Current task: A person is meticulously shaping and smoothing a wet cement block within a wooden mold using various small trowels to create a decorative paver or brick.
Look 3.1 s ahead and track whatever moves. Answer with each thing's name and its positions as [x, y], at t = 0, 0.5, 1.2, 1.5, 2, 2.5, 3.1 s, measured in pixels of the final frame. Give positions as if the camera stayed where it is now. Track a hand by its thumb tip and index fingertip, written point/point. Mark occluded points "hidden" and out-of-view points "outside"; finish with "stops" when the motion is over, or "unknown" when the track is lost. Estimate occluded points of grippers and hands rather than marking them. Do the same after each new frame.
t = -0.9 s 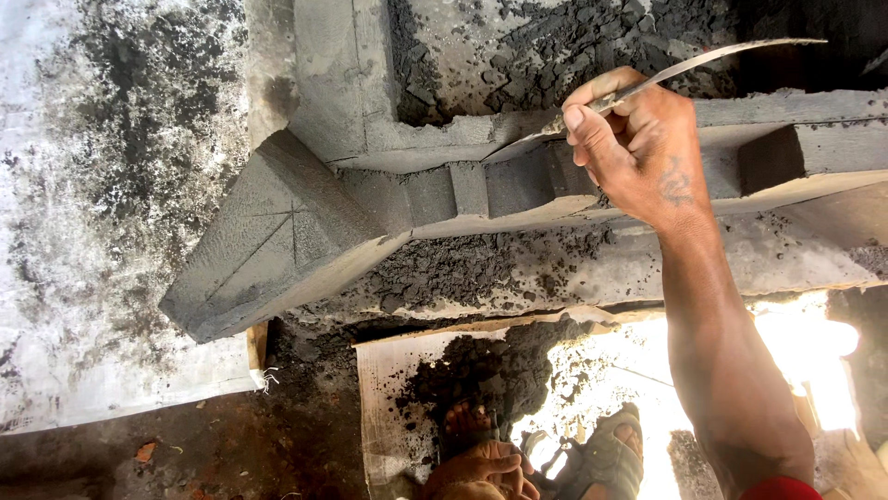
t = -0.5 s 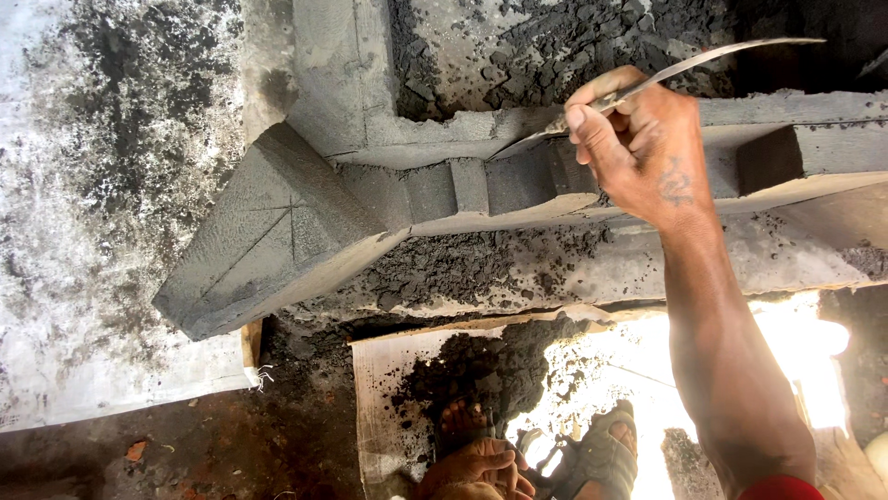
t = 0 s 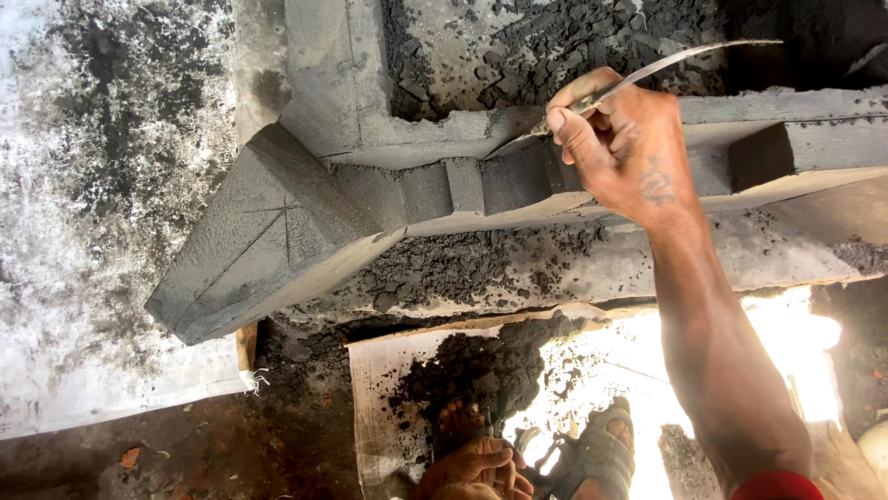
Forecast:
long curved double-ended metal trowel: [597, 99] [612, 88] [637, 61] [584, 243] [528, 437] [483, 402] [484, 395]
small thin metal trowel: [488, 424] [487, 424] [486, 424] [485, 424] [457, 374] [520, 424] [665, 381]
left hand: [506, 453]/[517, 464] [505, 449]/[511, 470] [503, 449]/[512, 470] [510, 447]/[512, 464] [455, 354]/[478, 359] [432, 349]/[460, 353] [457, 368]/[464, 381]
right hand: [552, 107]/[567, 145] [569, 93]/[574, 125] [609, 63]/[626, 106] [741, 221]/[740, 245] [513, 423]/[498, 408] [505, 422]/[492, 401] [714, 376]/[711, 374]

